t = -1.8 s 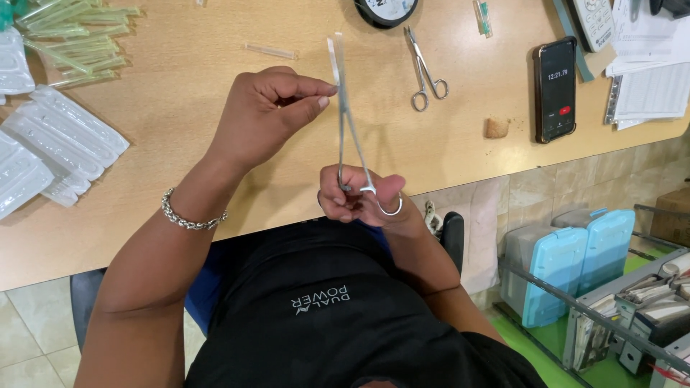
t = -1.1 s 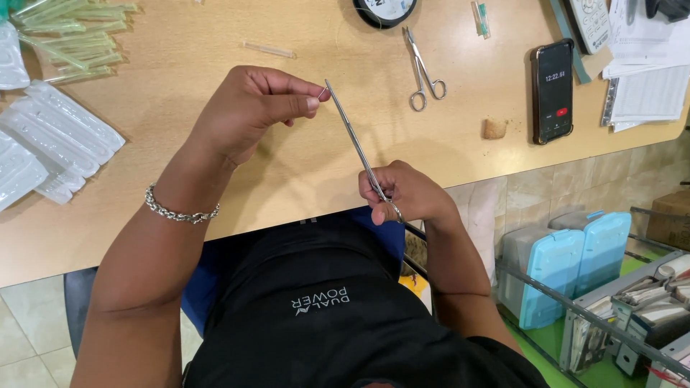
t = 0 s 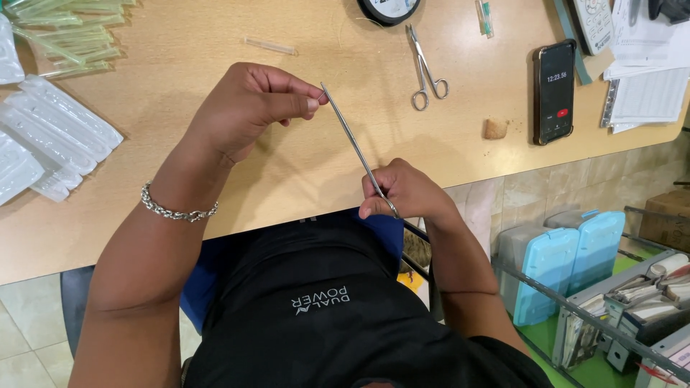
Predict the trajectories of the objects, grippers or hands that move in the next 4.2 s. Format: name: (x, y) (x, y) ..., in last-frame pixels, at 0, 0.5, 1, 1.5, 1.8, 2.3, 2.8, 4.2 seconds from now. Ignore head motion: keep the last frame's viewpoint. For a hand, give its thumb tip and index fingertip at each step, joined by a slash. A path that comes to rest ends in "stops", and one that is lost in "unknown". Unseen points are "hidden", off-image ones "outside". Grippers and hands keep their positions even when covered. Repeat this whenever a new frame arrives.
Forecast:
long steel forceps: (357, 149) (358, 153) (356, 154) (372, 163) (419, 121) (432, 120) stops
small needle with thin thread: (321, 95) (324, 99) (323, 99) (304, 70) (290, 47) (291, 57) (301, 61) (305, 65)
left hand: (319, 108)/(324, 97) (320, 110)/(325, 99) (320, 111)/(325, 99) (303, 85)/(311, 65) (290, 61)/(297, 53) (294, 64)/(300, 57) (289, 72)/(294, 69) (303, 75)/(311, 61)
right hand: (357, 215)/(377, 206) (368, 224)/(381, 205) (356, 221)/(379, 208) (383, 224)/(406, 184) (425, 180)/(450, 132) (311, 68)/(306, 50) (322, 36)/(318, 49) (312, 53)/(314, 55)

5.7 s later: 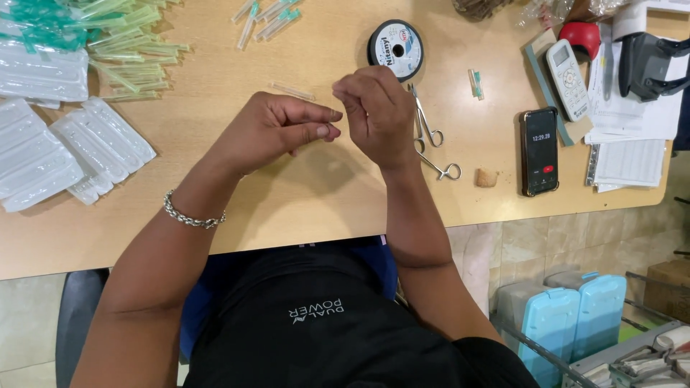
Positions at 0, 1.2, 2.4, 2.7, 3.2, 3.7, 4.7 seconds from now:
small needle with thin thread: (332, 122) (319, 93) (324, 129) (319, 128) (317, 101) (316, 111) (336, 89)
left hand: (329, 132)/(339, 118) (311, 95)/(317, 76) (323, 138)/(315, 107) (319, 134)/(313, 106) (309, 104)/(298, 79) (307, 115)/(302, 86) (305, 98)/(308, 84)
right hand: (343, 86)/(340, 88) (322, 93)/(323, 98) (319, 141)/(311, 91) (320, 131)/(323, 130) (326, 98)/(327, 102) (320, 125)/(297, 81) (344, 84)/(342, 86)

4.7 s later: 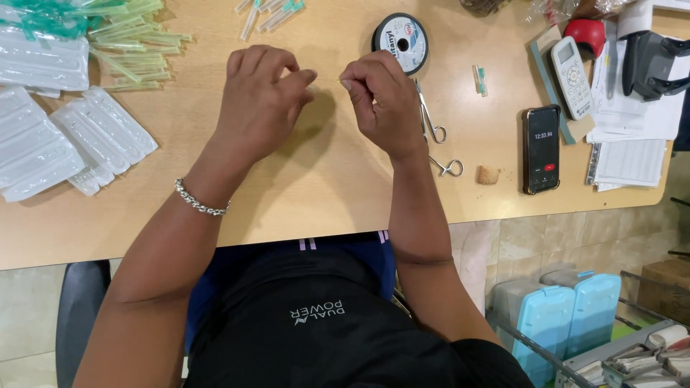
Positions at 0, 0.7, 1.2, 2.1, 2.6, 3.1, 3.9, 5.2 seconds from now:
small needle with thin thread: (342, 82) (331, 85) (327, 85) (325, 87) (321, 83) (322, 84) (319, 93) (322, 99)
clear plastic needle cap: hidden (308, 79) (316, 83) (315, 84) (312, 85) (316, 84) (317, 93) (320, 100)
left hand: (309, 91)/(312, 77) (303, 77)/(315, 74) (311, 83)/(319, 81) (310, 88)/(320, 81) (312, 90)/(321, 83) (321, 87)/(323, 87) (317, 93)/(316, 100) (319, 99)/(325, 94)
right hand: (349, 77)/(347, 79) (339, 79)/(338, 83) (337, 77)/(334, 83) (318, 104)/(334, 51) (330, 87)/(332, 65) (323, 89)/(320, 74) (317, 101)/(316, 84) (324, 95)/(329, 73)

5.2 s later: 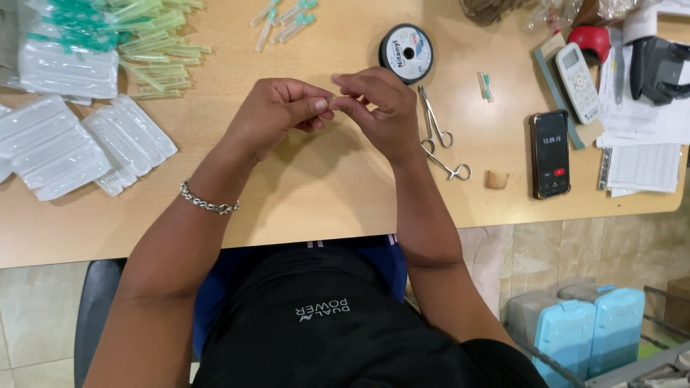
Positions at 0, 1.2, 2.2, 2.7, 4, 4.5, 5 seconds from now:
small needle with thin thread: (330, 103) (325, 90) hidden hidden hidden hidden hidden
clear plastic needle cap: (328, 105) (322, 90) hidden hidden hidden hidden hidden
green-hub hypodermic needle: hidden outside outside outside (337, 114) (336, 125) (336, 125)
clear plastic needle cap: hidden outside outside hidden (314, 76) hidden hidden
black spool of nylon line: (406, 54) (406, 54) (406, 54) (406, 54) (406, 54) (399, 39) (359, 58)
left hand: (327, 104)/(333, 100) (327, 93)/(330, 83) outside outside (305, 75)/(300, 73) (326, 77)/(322, 66) (335, 87)/(343, 78)
right hand: (331, 100)/(336, 79) (325, 88)/(328, 80) (348, 79)/(345, 74) (350, 80)/(346, 76) (338, 102)/(336, 94) (375, 69)/(429, 10) (335, 96)/(399, 20)

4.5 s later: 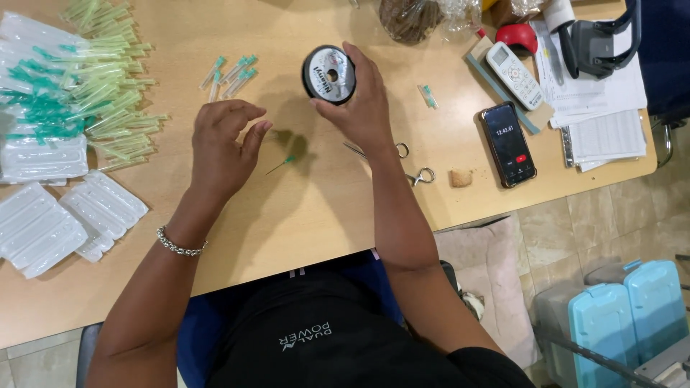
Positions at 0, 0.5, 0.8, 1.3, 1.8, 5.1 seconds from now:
black spool of nylon line: (330, 75) (291, 100) (294, 109) (287, 115) (291, 105) (360, 133)
left hand: (267, 121)/(262, 113) (273, 129)/(279, 120) (269, 133)/(273, 120) (238, 120)/(249, 106) (260, 129)/(256, 115) (111, 108)/(75, 71)
right hand: (313, 105)/(346, 48) (277, 136)/(311, 63) (278, 134)/(304, 75) (294, 113)/(298, 108) (300, 104)/(302, 107) (347, 115)/(347, 117)

